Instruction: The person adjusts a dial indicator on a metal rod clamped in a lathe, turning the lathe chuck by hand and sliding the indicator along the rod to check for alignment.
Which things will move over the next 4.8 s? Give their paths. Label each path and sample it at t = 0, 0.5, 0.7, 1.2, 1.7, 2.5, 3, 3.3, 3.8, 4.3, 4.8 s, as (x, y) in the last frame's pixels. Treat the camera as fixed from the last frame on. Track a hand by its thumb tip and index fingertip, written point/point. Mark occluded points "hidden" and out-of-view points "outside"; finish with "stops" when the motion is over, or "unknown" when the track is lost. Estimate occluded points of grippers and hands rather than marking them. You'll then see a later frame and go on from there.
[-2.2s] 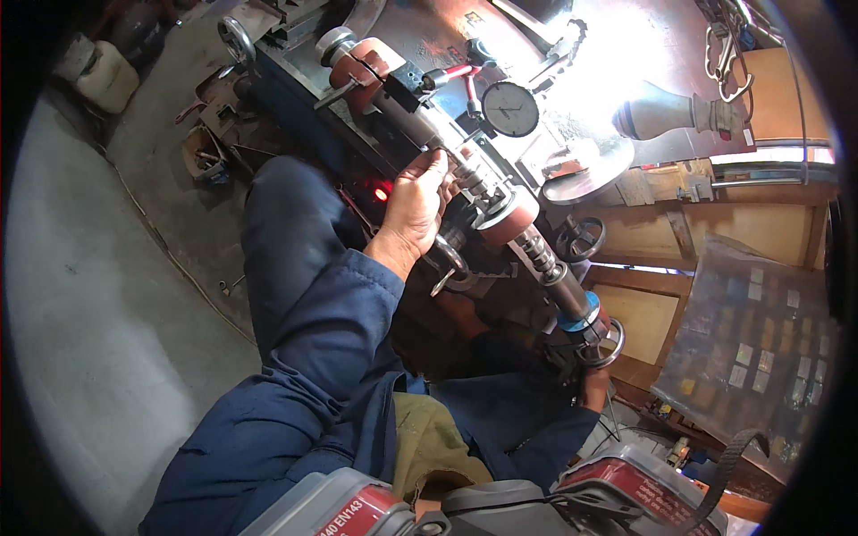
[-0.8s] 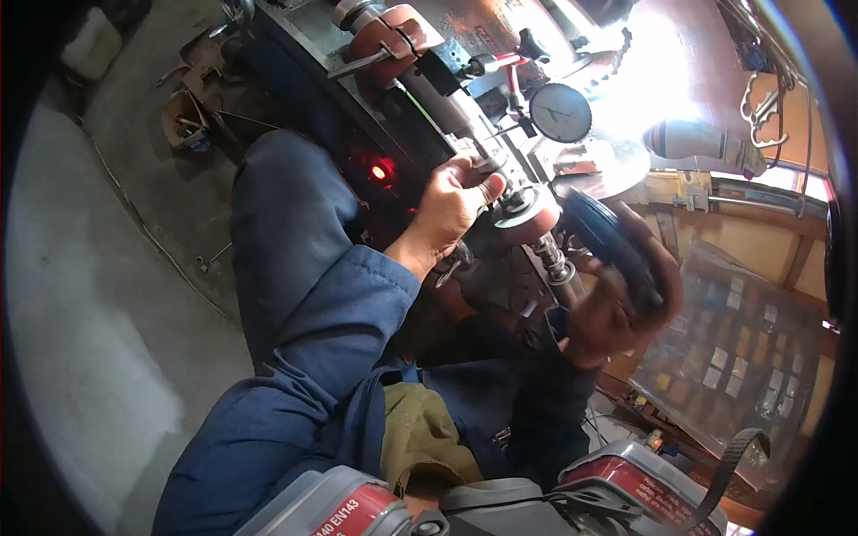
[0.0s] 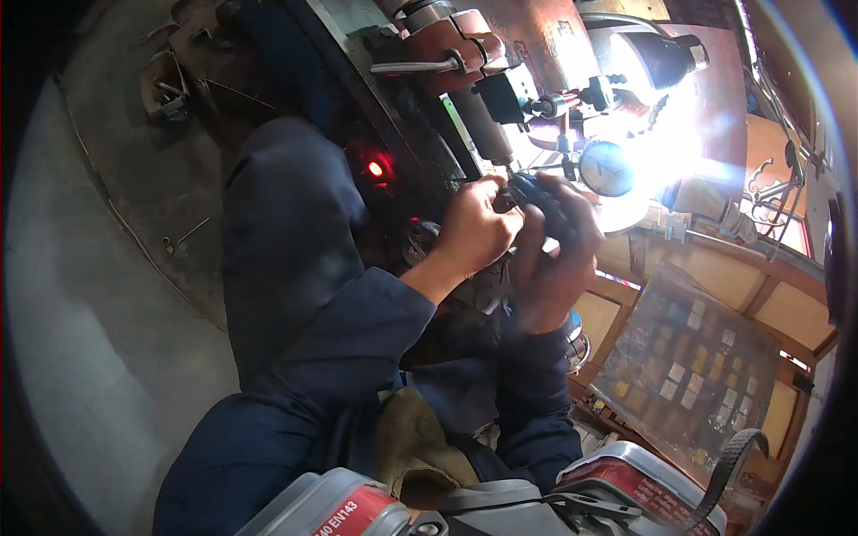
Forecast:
steel camshaft rod: (517, 201) (515, 199) (527, 226) (527, 230) (531, 225) (511, 208) (509, 207) (512, 211) (509, 209) (515, 213) (532, 226)
dark blue handheld rotary tool: (543, 208) (541, 206) (585, 242) (595, 266) (585, 392) hidden hidden hidden hidden hidden hidden
left hand: (521, 209)/(521, 193) (527, 204)/(520, 193) (538, 204)/(526, 197) (536, 207)/(527, 197) (511, 180)/(528, 164) (494, 158)/(501, 154) (495, 158)/(503, 155) (497, 159)/(504, 158) (492, 160)/(498, 163) (503, 162)/(501, 172) (528, 194)/(520, 171)
right hand: (528, 217)/(574, 196) (529, 215)/(567, 200) (548, 223)/(596, 205) (619, 301)/(643, 272) (602, 372)/(609, 362) (569, 336)/(568, 326) (546, 354)/(545, 351) (575, 365)/(564, 364) (581, 331)/(572, 325) (561, 341)/(555, 337) (568, 369)/(567, 363)

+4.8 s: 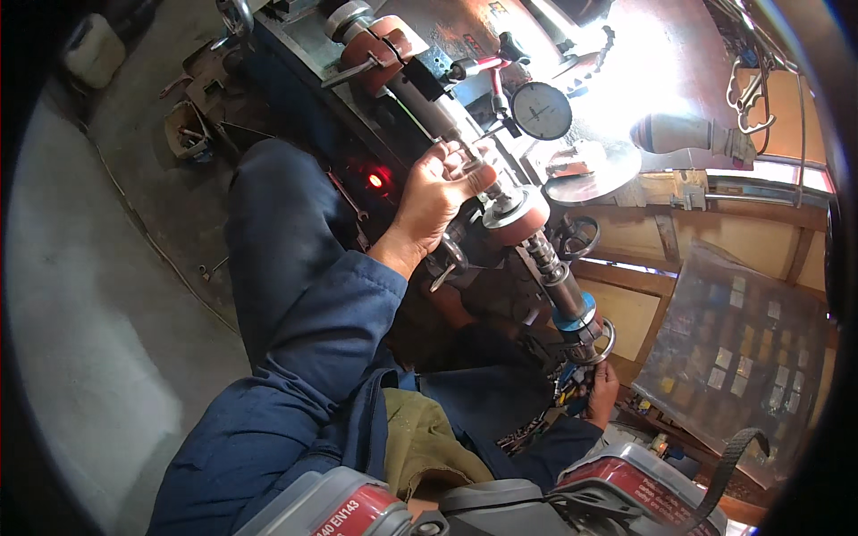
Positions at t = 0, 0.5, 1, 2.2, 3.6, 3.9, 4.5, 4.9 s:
steel camshaft rod: (504, 200) (502, 200) (460, 185) (473, 190) (505, 200) stops
dark blue handheld rotary tool: hidden (682, 323) (489, 180) (526, 259) hidden hidden hidden hidden
left hand: (491, 168)/(483, 149) (495, 169)/(491, 164) (497, 181)/(498, 168) (496, 179)/(500, 158) (484, 162)/(473, 162) stops
right hand: (599, 362)/(598, 357) (688, 347)/(720, 330) (477, 190)/(510, 164) (553, 277)/(591, 249) (596, 323)/(590, 318) (579, 338)/(574, 335) (614, 348)/(602, 350) (608, 323)/(599, 321)

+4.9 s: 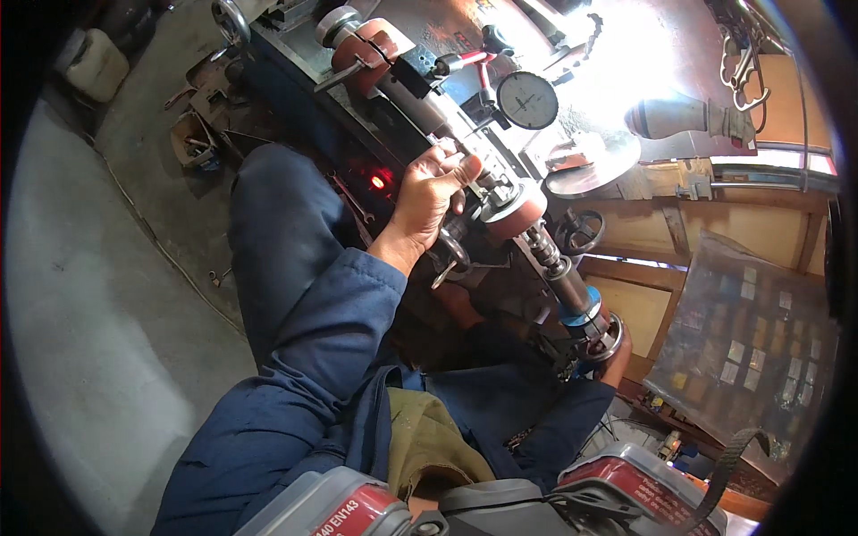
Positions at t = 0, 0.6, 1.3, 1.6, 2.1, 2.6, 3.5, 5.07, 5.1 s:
steel camshaft rod: (501, 194) (502, 194) (501, 194) (499, 194) (507, 195) (507, 195) (507, 195) (485, 195) (484, 196)
round silver tailstock knob: (338, 25) (338, 25) (338, 25) (338, 25) (338, 25) (338, 25) (320, 19) (333, 29) (332, 30)
left hand: (476, 157)/(471, 159) (475, 155)/(477, 155) (478, 157)/(470, 160) (467, 151)/(469, 156) (341, 109)/(346, 101) (446, 70)/(446, 36) outside (299, 21)/(305, 22) (299, 21)/(305, 22)
right hand: (618, 320)/(609, 319) (587, 344)/(580, 345) (626, 321)/(614, 319) (606, 326)/(595, 325) (601, 394)/(610, 391) (531, 444)/(541, 445) (568, 313)/(577, 307) (603, 357)/(601, 354) (608, 355)/(604, 352)

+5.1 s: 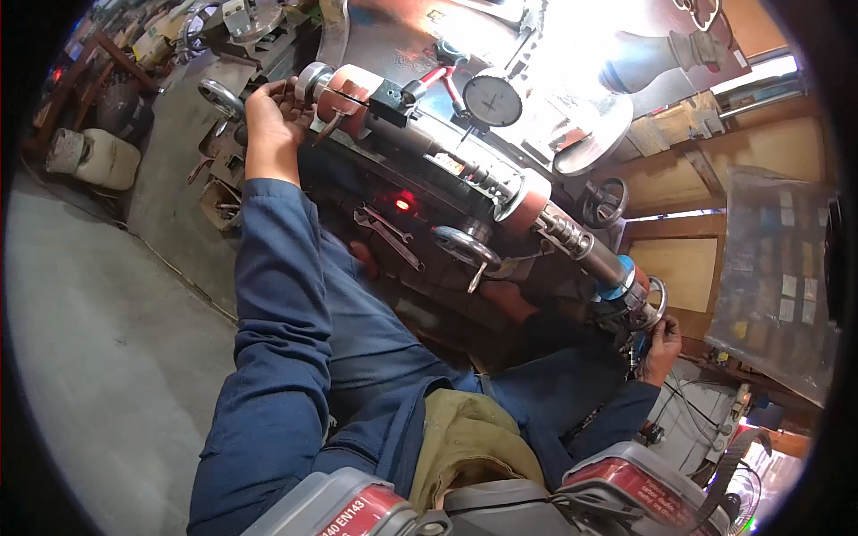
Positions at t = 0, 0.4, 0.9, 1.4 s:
left hand: (280, 82)/(286, 81) (278, 82)/(289, 79) (258, 89)/(258, 90) (460, 200)/(456, 185)
right hand: (661, 321)/(658, 318) (663, 287)/(658, 282) (633, 325)/(632, 316) (648, 311)/(654, 310)

